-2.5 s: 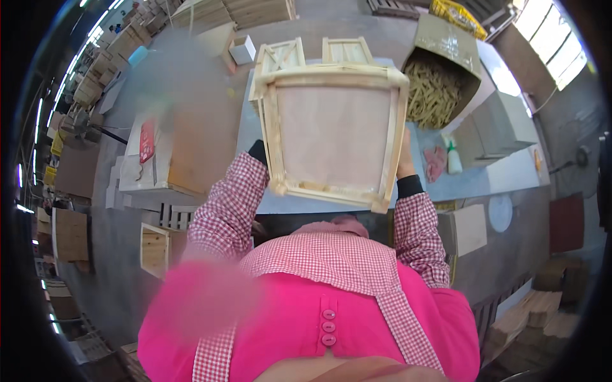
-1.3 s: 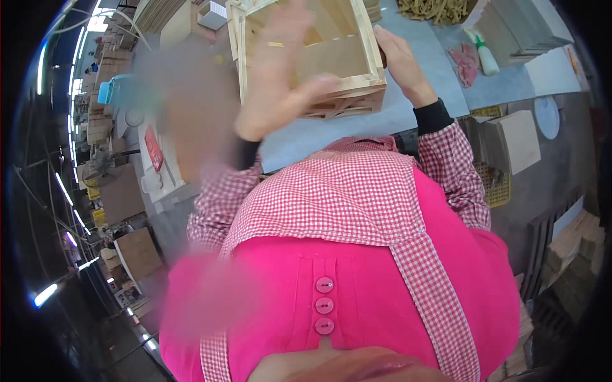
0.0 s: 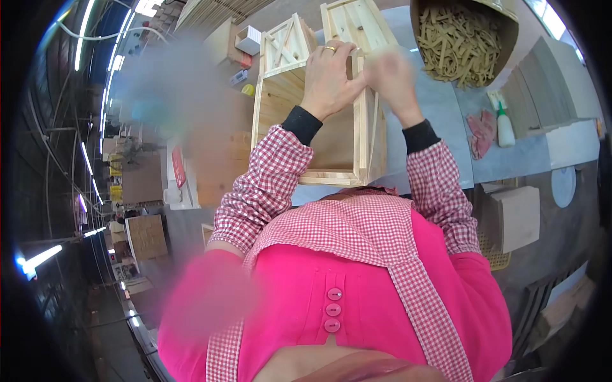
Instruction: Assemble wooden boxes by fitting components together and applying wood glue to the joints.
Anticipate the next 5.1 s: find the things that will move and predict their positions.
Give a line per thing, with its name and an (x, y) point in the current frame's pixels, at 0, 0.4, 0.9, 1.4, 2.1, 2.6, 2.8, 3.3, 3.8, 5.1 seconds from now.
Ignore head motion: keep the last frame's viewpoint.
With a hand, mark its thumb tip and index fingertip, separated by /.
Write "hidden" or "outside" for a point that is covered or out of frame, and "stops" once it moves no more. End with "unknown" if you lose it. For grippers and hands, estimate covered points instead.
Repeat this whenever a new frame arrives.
assembled wooden box: (320, 124) (318, 126) (325, 126) (326, 125) (301, 124) (299, 126) (299, 125) (301, 121) (318, 113) (342, 124)
tan rubber band: hidden hidden hidden (312, 109) (305, 116) (300, 120) (298, 122) (274, 130) (248, 134) hidden
left hand: (366, 71)/(352, 47) (365, 69)/(350, 45) (263, 91)/(271, 86) (291, 72)/(292, 75) (268, 62)/(278, 58) (276, 74)/(283, 77) (269, 63)/(272, 69) (253, 89)/(261, 93) (236, 128)/(250, 122) (297, 122)/(299, 124)
right hand: (380, 56)/(379, 61) (375, 63)/(377, 69) (283, 76)/(275, 63) (280, 88)/(276, 63) (274, 88)/(268, 66) (273, 91)/(267, 66) unknown

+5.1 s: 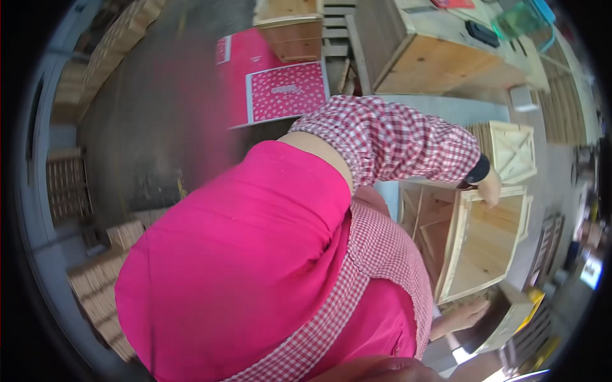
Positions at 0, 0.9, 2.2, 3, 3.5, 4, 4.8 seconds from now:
assembled wooden box: (464, 239) (192, 70) (230, 65) stops
bunch of grooved wooden panels: (509, 233) (509, 233) (509, 233) hidden hidden (491, 233) (407, 217)
left hand: (482, 208)/(476, 199) (177, 89)/(185, 86) (391, 171)/(381, 174) (457, 281)/(464, 286) unknown
right hand: (489, 301)/(495, 300) (402, 212)/(398, 209) (303, 240)/(303, 243) (315, 250)/(313, 253) (345, 257)/(344, 260) (356, 255)/(353, 255) (423, 252)/(435, 252)

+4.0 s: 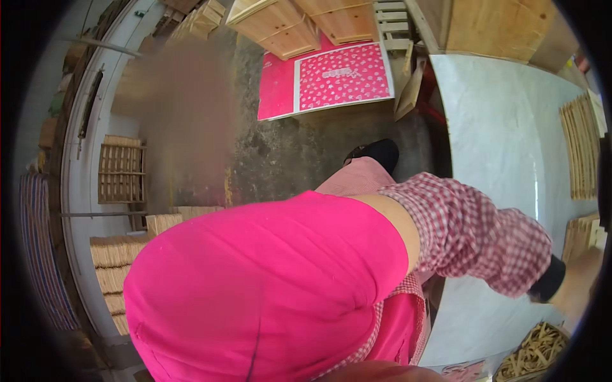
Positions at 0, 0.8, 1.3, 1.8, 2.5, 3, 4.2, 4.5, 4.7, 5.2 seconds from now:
bunch of grooved wooden panels: (588, 258) (477, 236) (448, 228) (465, 248) (457, 214) (483, 283) (494, 334) stops
white glue bottle with green nozzle: hidden hidden outside hidden hidden (493, 372) outside outside (479, 368) (499, 329)
pink rag: (464, 372) (464, 372) (464, 372) (464, 372) (464, 372) (464, 372) (464, 372) (464, 372) (464, 372) (479, 361)
right hand: (425, 281)/(420, 280) (524, 282)/(537, 283) (519, 240)/(530, 240) (484, 363)/(487, 368) (479, 369)/(479, 374) (491, 377)/(485, 379) outside outside (456, 375)/(474, 366) (485, 362)/(488, 365)

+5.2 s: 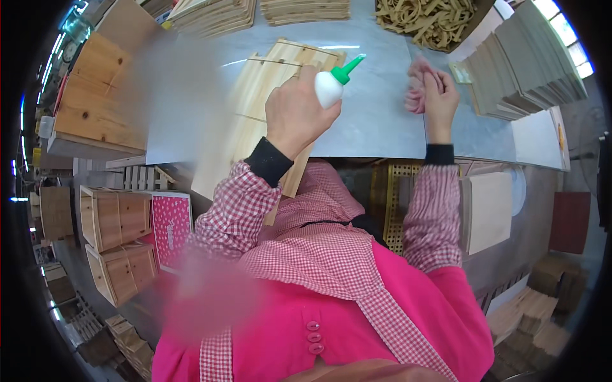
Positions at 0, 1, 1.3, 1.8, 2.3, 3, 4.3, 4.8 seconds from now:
bunch of grooved wooden panels: (260, 119) (260, 119) (260, 119) (260, 119) (260, 119) (260, 119) (260, 119) (225, 138)
white glue bottle with green nozzle: (330, 87) (343, 115) (329, 123) (276, 118) (270, 131) (270, 139) (354, 90) (358, 41)
pink rag: (419, 86) (385, 87) (448, 104) (440, 93) (430, 72) (409, 52) (448, 115) (448, 115)
left hand: (335, 104)/(318, 83) (354, 132)/(340, 111) (343, 120)/(341, 112) (262, 104)/(278, 94) (251, 116)/(269, 107) (249, 122)/(267, 113) (208, 206)/(211, 199) (222, 187)/(228, 174)
right hand: (421, 77)/(426, 70) (399, 75)/(393, 59) (457, 94)/(460, 89) (429, 90)/(438, 82) (402, 80)/(404, 72) (399, 60)/(406, 50) (372, 102)/(383, 83) (379, 38)/(385, 39)

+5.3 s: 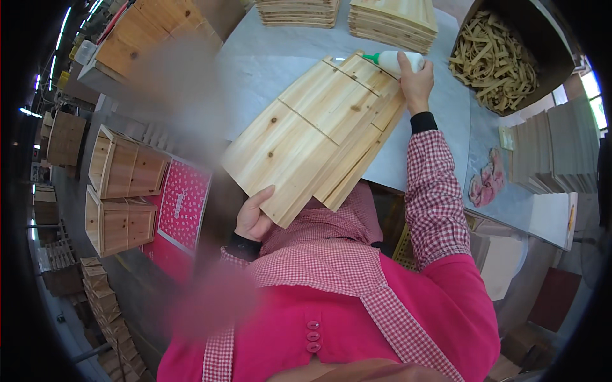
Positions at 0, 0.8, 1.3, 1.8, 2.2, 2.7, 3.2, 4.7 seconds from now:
bunch of grooved wooden panels: (311, 136) (314, 136) (316, 136) (314, 135) (318, 136) (317, 138) (316, 140) (323, 137)
white glue bottle with green nozzle: (398, 63) (441, 92) (422, 70) (402, 58) (447, 96) (376, 67) (418, 104) (420, 162)
right hand: (401, 54)/(416, 59) (442, 84)/(459, 87) (421, 66)/(436, 67) (402, 56)/(416, 53) (446, 90)/(457, 90) (374, 64)/(395, 63) (414, 103)/(436, 96) (428, 156)/(437, 150)

